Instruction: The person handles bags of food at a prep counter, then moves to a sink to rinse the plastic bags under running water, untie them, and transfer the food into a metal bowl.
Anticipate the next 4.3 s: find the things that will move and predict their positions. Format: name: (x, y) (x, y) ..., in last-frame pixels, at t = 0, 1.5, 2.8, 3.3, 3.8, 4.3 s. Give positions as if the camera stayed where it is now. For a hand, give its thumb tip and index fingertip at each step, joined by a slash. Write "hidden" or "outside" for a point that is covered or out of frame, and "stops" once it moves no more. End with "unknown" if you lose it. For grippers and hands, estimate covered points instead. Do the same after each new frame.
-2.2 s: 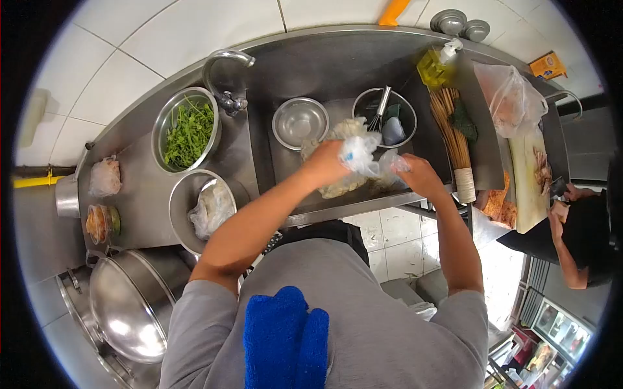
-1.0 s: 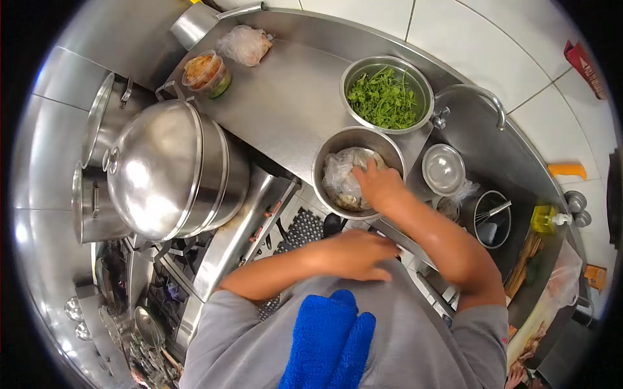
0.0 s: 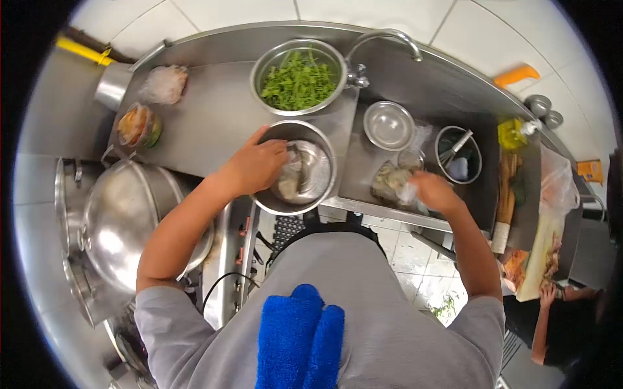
small clear bag of seafood with blue print: (290, 175) (425, 107) (397, 156) (402, 132) (402, 113) (403, 99)
crumpled clear bag of seafood: (405, 190) (424, 200) stops
left hand: (276, 165)/(286, 155) (433, 92)/(428, 96) (400, 130)/(402, 135) (401, 90)/(401, 96) (398, 87)/(398, 92) (395, 69)/(395, 75)
right hand: (420, 191)/(414, 186) (441, 81)/(434, 85) (362, 74)/(361, 66) (421, 110)/(430, 112) (421, 90)/(419, 91) (417, 75)/(412, 80)

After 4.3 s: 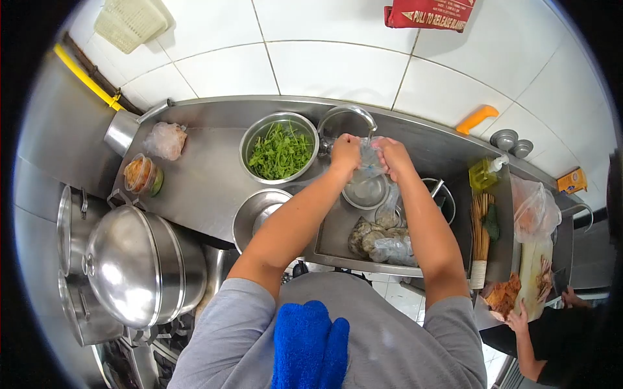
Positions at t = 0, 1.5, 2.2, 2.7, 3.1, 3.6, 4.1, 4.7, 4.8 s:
small clear bag of seafood with blue print: (367, 163) (366, 162) (367, 165) (369, 170) (390, 192) (362, 191) (367, 200) (388, 182) (391, 181)
left hand: (359, 138)/(359, 142) (361, 133)/(360, 138) (363, 132)/(361, 137) (378, 144)/(376, 148) (381, 193)/(366, 149) (390, 194)/(384, 161) (377, 178)/(377, 156) (387, 154)/(394, 165) (387, 158)/(392, 167)
right hand: (378, 140)/(374, 145) (381, 138)/(379, 145) (380, 142)/(380, 147) (376, 161)/(376, 157) (396, 166)/(403, 166) (344, 164)/(358, 159) (344, 169)/(359, 169) (369, 198)/(398, 170) (386, 193)/(397, 171)

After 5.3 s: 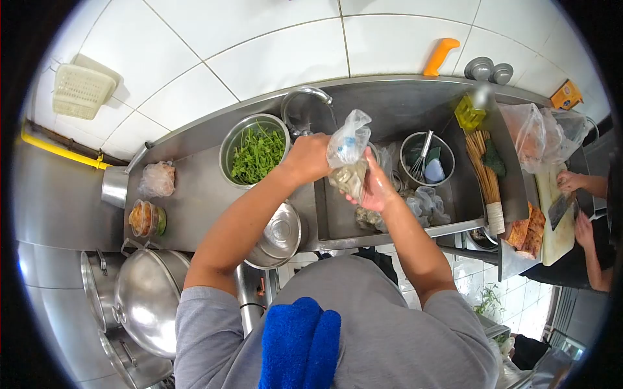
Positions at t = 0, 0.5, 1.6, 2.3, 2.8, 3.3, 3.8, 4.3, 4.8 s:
small clear bag of seafood with blue print: (349, 167) (355, 153) (359, 179) (365, 174) (360, 192) (356, 203) (346, 193) (352, 181) (397, 141)
left hand: (338, 157)/(336, 151) (348, 145)/(338, 158) (342, 171)/(342, 162) (361, 162)/(365, 144) (372, 171)/(372, 161) (373, 194)/(357, 194) (359, 174)/(359, 170) (354, 174)/(349, 170) (373, 130)/(380, 125)
right hand: (368, 149)/(336, 166) (361, 171)/(369, 141) (360, 163)/(344, 172) (367, 164)/(351, 168) (379, 180)/(367, 155) (393, 188)/(393, 191) (361, 180)/(353, 160) (380, 168)/(381, 177) (382, 161)/(376, 173)

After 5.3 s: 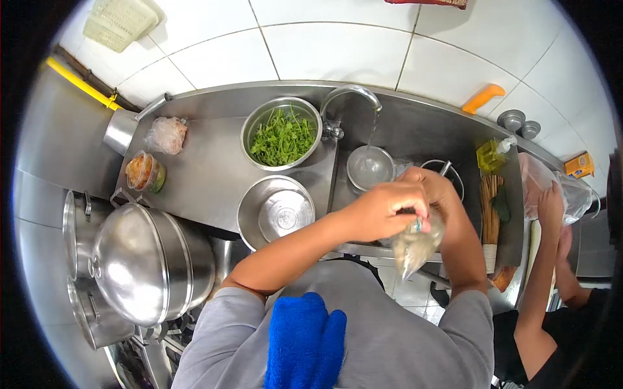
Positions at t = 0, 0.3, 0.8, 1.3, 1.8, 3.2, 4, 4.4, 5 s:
small clear bag of seafood with blue print: (416, 243) (383, 210) (386, 202) (348, 211) (326, 185) (318, 182) (318, 189) (321, 195) (311, 193)
left hand: (419, 224)/(416, 220) (382, 197)/(379, 193) (375, 191)/(381, 182) (345, 210)/(348, 208) (322, 189)/(325, 188) (311, 181)/(315, 175) (318, 190)/(322, 182) (322, 196)/(324, 188) (327, 199)/(331, 195)
right hand: (402, 205)/(393, 199) (389, 178)/(385, 177) (387, 179)/(381, 180) (351, 224)/(355, 218) (327, 200)/(330, 193) (318, 192)/(320, 186) (322, 189)/(326, 188) (318, 186)/(327, 194) (308, 186)/(320, 193)

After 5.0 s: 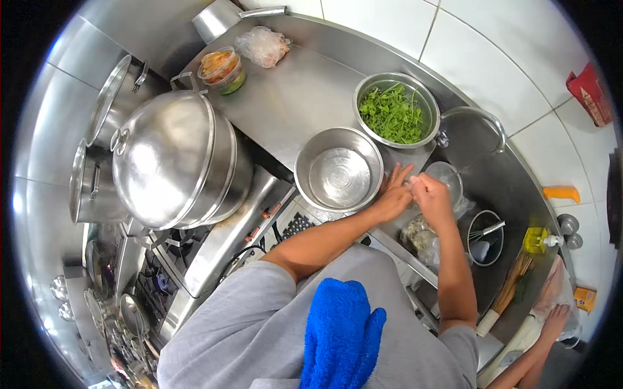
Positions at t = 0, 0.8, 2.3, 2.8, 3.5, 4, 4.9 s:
small clear bag of seafood with blue print: (409, 185) (430, 214) (341, 174) stops
small clear bag of seafood: (464, 220) (464, 220) (464, 220) (459, 216) (490, 235) (470, 226) (496, 198)
left hand: (408, 195)/(411, 193) (430, 201)/(437, 189) (352, 166)/(354, 151) (411, 248)/(415, 230) (478, 211)/(473, 215) (454, 199)/(453, 204) (465, 160)/(470, 165)
right hand: (415, 178)/(418, 190) (435, 186)/(433, 204) (466, 209)/(471, 207) (461, 208)/(467, 202) (468, 223)/(472, 216) (460, 214)/(451, 222) (498, 185)/(490, 191)

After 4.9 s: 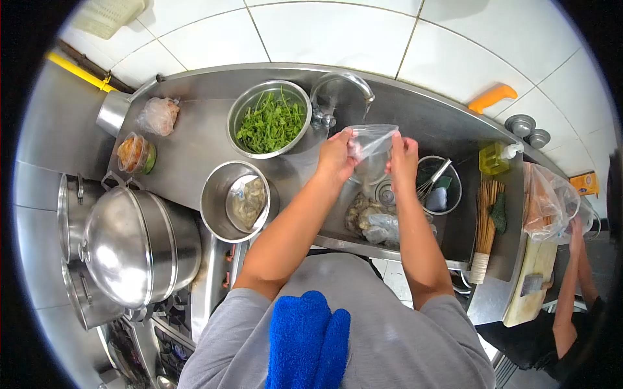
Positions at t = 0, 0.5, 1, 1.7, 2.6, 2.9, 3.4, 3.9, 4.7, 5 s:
small clear bag of seafood: (370, 156) (369, 148) (358, 141) (362, 142) (343, 214) (332, 181) (311, 216) (328, 180) (333, 192) (332, 189)
left hand: (348, 129)/(356, 130) (355, 118)/(359, 128) (344, 102)/(343, 108) (349, 99)/(347, 104) (352, 186)/(343, 138) (353, 218)/(331, 144) (333, 190)/(334, 171) (339, 152)/(343, 149) (330, 180)/(325, 170) (326, 170)/(321, 163)
right hand: (397, 133)/(394, 143) (385, 123)/(379, 125) (378, 101)/(374, 112) (383, 99)/(377, 110) (350, 173)/(353, 158) (316, 166)/(325, 153) (265, 204)/(281, 192) (349, 172)/(366, 136) (350, 180)/(328, 162) (348, 177)/(323, 197)

